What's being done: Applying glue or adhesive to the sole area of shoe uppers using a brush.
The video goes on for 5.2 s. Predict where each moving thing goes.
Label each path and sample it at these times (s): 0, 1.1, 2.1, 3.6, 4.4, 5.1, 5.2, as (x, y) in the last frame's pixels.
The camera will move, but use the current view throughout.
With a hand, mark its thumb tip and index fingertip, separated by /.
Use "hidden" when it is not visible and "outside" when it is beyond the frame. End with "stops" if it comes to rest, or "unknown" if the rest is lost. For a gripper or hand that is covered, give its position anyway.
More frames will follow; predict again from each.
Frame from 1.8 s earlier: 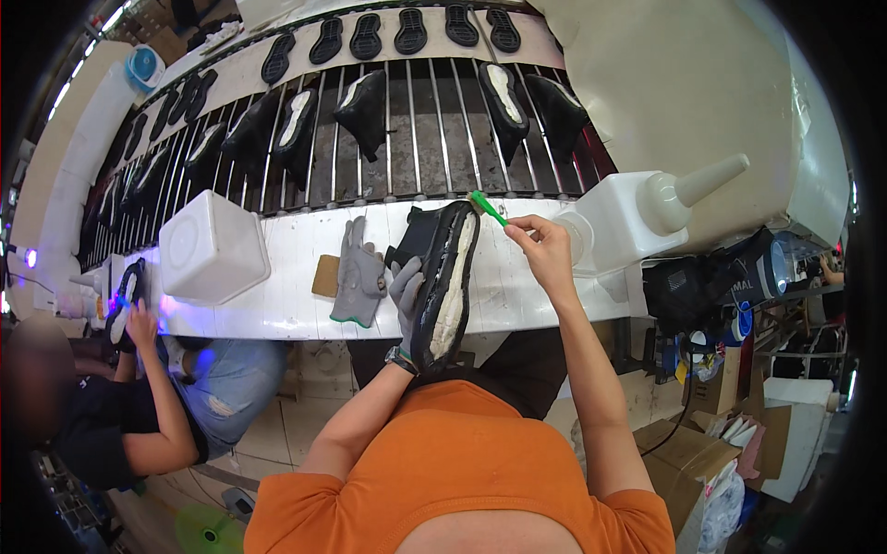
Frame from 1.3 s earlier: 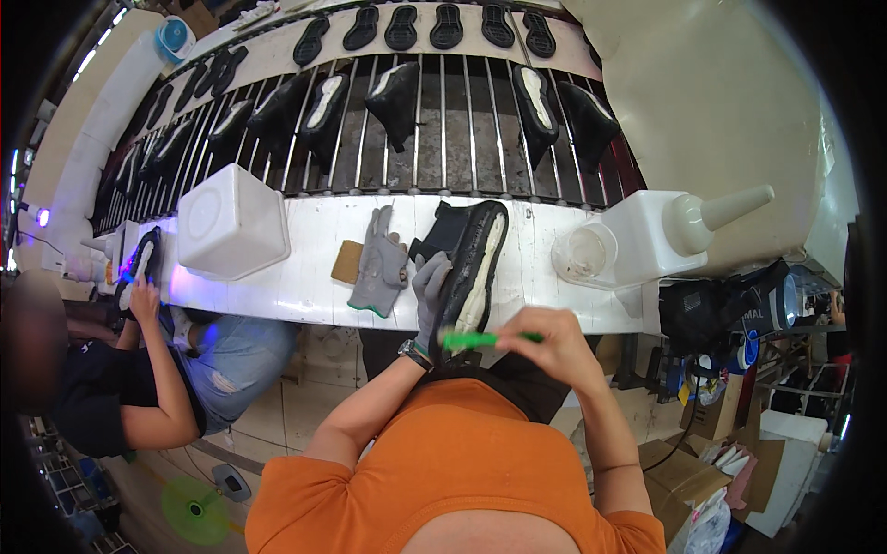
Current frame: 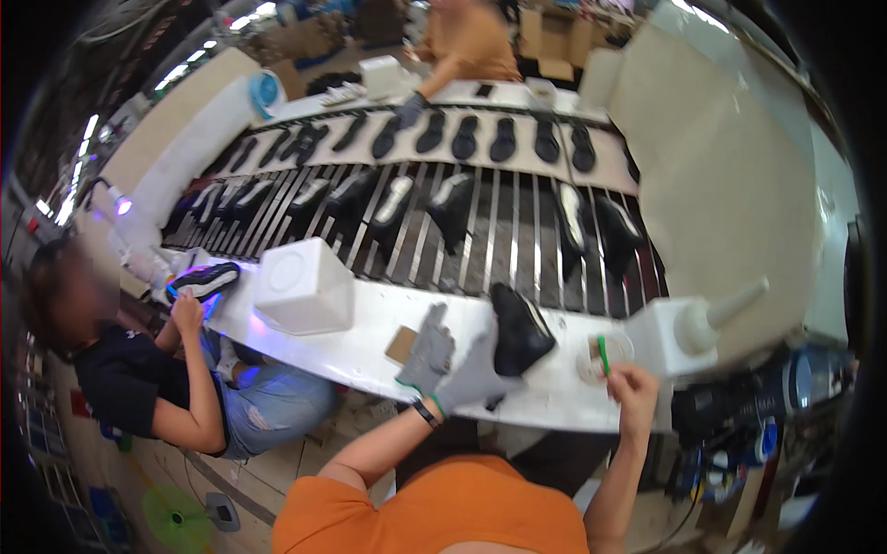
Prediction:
green glue brush: (604, 357) (589, 373) (598, 363) (653, 395) (592, 418) (603, 410) (608, 409)
black shoe upper with white insole: (518, 332) (549, 375) (561, 382) (512, 206) (500, 233) stops
black shoe upper with white insole: (619, 235) (619, 235) (619, 235) (619, 235) (619, 235) (611, 236) (578, 221)
left hand: (521, 385)/(498, 317) (518, 443)/(516, 347) (530, 455)/(526, 358) (509, 239)/(492, 223) (575, 189)/(568, 201) (591, 205)/(593, 204) (576, 233)/(573, 221)
right hand: (608, 377)/(605, 371) (604, 379)/(604, 368) (616, 372)/(618, 371) (657, 403)/(654, 396) (603, 427)/(586, 421) (606, 424)/(595, 416) (610, 421)/(600, 414)

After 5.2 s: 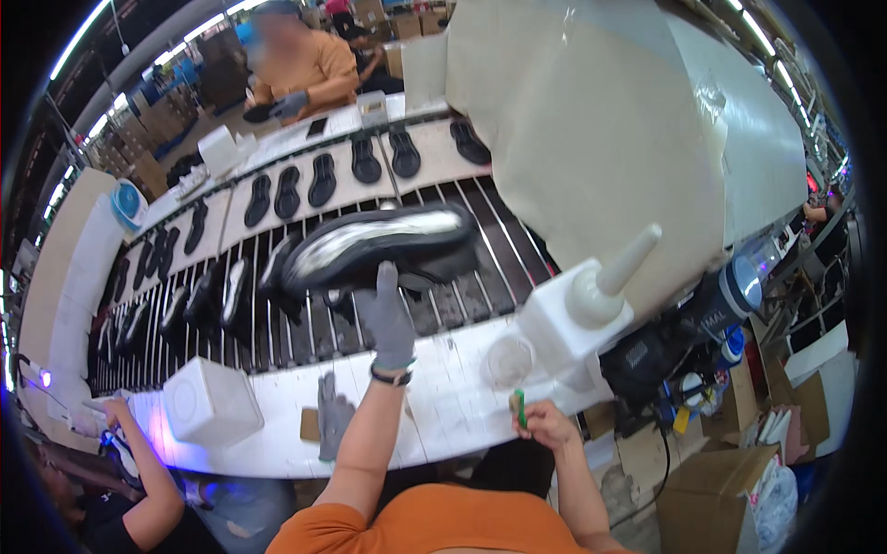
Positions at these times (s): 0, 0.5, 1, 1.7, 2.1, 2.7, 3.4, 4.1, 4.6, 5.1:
green glue brush: (521, 410) (523, 369) (520, 376) (442, 461) (454, 397) (455, 383) (432, 492) (426, 487) (425, 496) (419, 441)
black shoe upper with white insole: (381, 249) (377, 437) (391, 443) (423, 448) (428, 448) (425, 448) (418, 448) (414, 454) (406, 464) (402, 441)
left hand: (386, 262)/(382, 248) (409, 443)/(382, 416) (423, 449)/(399, 420) (440, 445)/(399, 434) (446, 444)/(405, 437) (447, 445)/(402, 439) (437, 449)/(393, 438) (426, 444)/(385, 430) (429, 469)/(398, 427) (417, 466)/(406, 403)
right hand: (527, 422)/(515, 417) (534, 381)/(541, 374) (527, 382)/(526, 380) (456, 467)/(451, 457) (470, 408)/(471, 401) (469, 399)/(470, 395) (450, 488)/(446, 477) (448, 484)/(441, 475) (449, 496)/(434, 482) (445, 446)/(437, 436)

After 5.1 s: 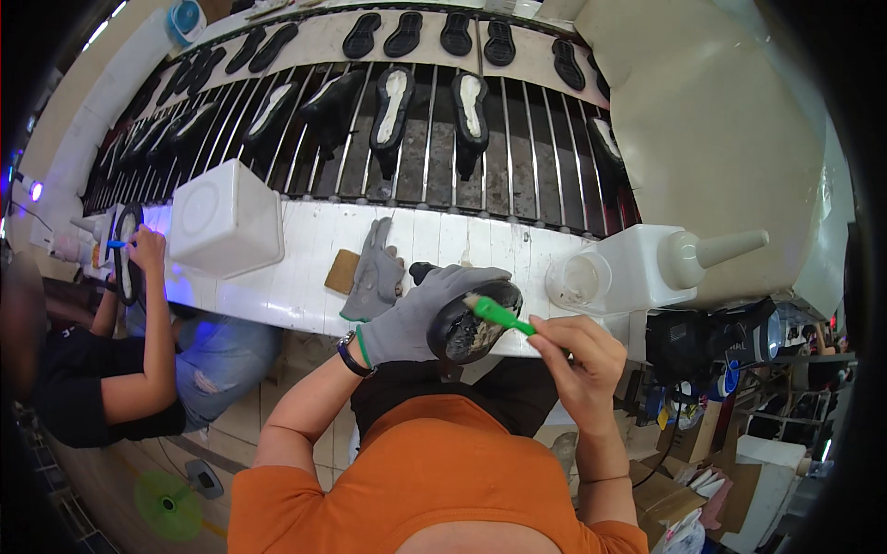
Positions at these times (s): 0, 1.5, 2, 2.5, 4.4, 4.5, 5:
green glue brush: (510, 321) (581, 290) (567, 275) (552, 250) (563, 375) (577, 273) (563, 355)
black shoe upper with white insole: (471, 319) (439, 258) (466, 286) (502, 303) (508, 294) (518, 297) (516, 299)
left hand: (477, 354)/(503, 274) (406, 223)/(418, 217) (439, 254)/(452, 250) (497, 308)/(495, 267) (498, 262)/(507, 255) (507, 276)/(514, 265) (506, 275)/(514, 268)
right hand: (536, 337)/(537, 321) (587, 308)/(593, 310) (576, 294)/(566, 289) (572, 269)/(570, 256) (590, 373)/(587, 360) (604, 294)/(600, 284) (590, 354)/(586, 340)

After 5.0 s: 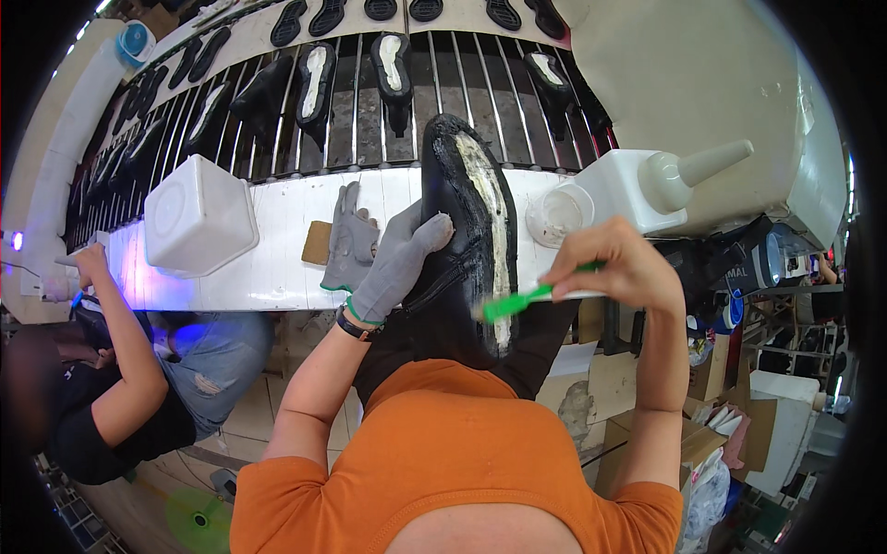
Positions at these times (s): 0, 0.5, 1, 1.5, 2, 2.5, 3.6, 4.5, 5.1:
green glue brush: (527, 298) (534, 327) (533, 302) (528, 297) (524, 281) (517, 277) (573, 156) (472, 254) (581, 229)
black shoe upper with white insole: (467, 242) (466, 240) (468, 231) (481, 294) (478, 323) (474, 319) (407, 194) (441, 259) (449, 242)
left hand: (448, 218)/(463, 210) (442, 205)/(459, 200) (442, 193)/(460, 205) (483, 234)/(512, 248) (511, 324)/(527, 313) (515, 312)/(526, 302) (426, 214)/(410, 187) (451, 266)/(421, 243) (458, 216)/(441, 184)
right hand: (558, 293)/(551, 278) (561, 312)/(553, 298) (561, 300)/(554, 285) (551, 296)/(543, 281) (543, 279)/(534, 262) (542, 275)/(537, 261) (590, 188)/(590, 175) (491, 269)/(490, 263) (581, 257)/(578, 242)

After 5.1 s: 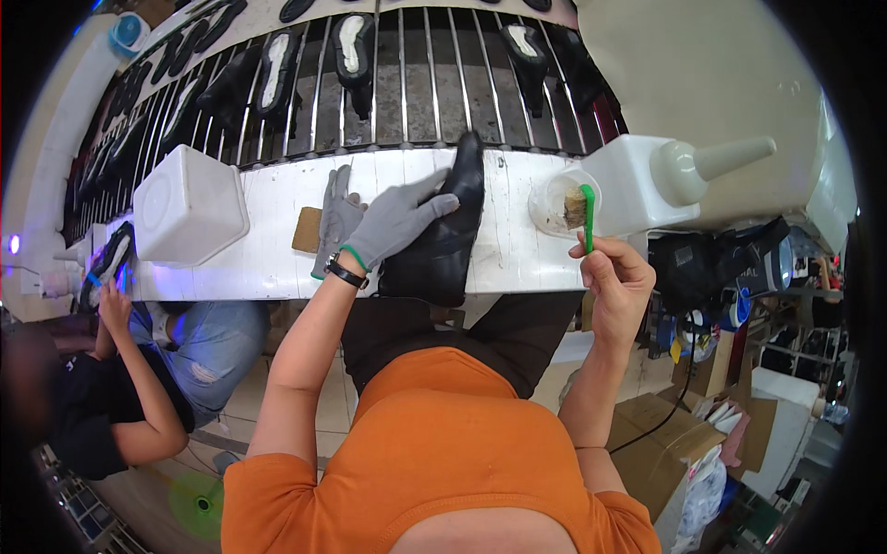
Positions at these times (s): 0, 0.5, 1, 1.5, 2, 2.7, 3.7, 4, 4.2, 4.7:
green glue brush: (589, 222) (526, 235) (486, 241) (483, 201) (638, 184) (654, 236) (660, 278) (590, 225) (578, 223) (579, 230)
black shoe upper with white insole: (446, 229) (445, 213) (439, 200) (424, 182) (388, 96) (427, 63) stops
black shoe upper with white insole: (579, 72) (579, 72) (579, 72) (579, 72) (579, 72) (579, 72) (556, 65) (412, 129) (381, 210) (410, 263)
left hand: (455, 202)/(438, 167) (434, 285)/(437, 197) (422, 271)/(415, 174) (406, 252)/(399, 166) (399, 112)/(403, 93) (550, 24)/(541, 26) (560, 42)/(552, 29) (411, 113)/(369, 95) (421, 231)/(366, 202) (458, 271)/(433, 231)
right hand: (588, 252)/(585, 235) (545, 252)/(541, 245) (510, 245)/(511, 235) (520, 198)/(518, 186) (650, 211)/(651, 196) (659, 254)/(662, 236) (658, 286)/(661, 268) (602, 250)/(603, 240) (587, 245)/(591, 239) (585, 241)/(581, 236)

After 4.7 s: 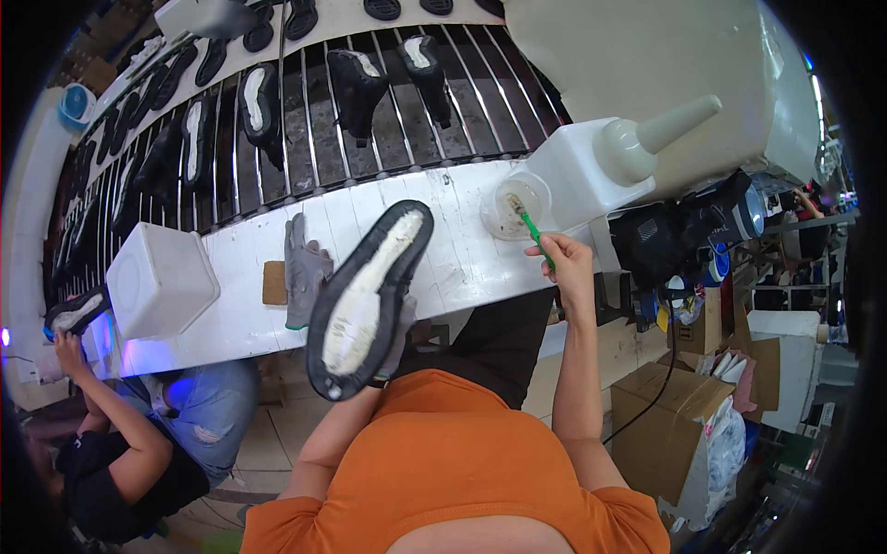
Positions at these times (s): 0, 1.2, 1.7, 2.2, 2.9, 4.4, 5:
green glue brush: (532, 229) (463, 322) (475, 281) (478, 252) (470, 289) (457, 337) (474, 257)
black shoe upper with white insole: (369, 299) (433, 316) (439, 316) (442, 313) (440, 309) (437, 294) (436, 263)
left hand: (413, 299)/(381, 265) (451, 310)/(402, 291) (447, 300)/(409, 295) (447, 299)/(413, 292) (449, 298)/(412, 284) (448, 328)/(448, 247) (434, 318)/(444, 250)
right hand: (540, 239)/(536, 234) (485, 320)/(483, 310) (497, 285)/(494, 280) (499, 267)/(498, 264) (491, 313)/(489, 303) (493, 338)/(488, 320) (511, 270)/(512, 249)

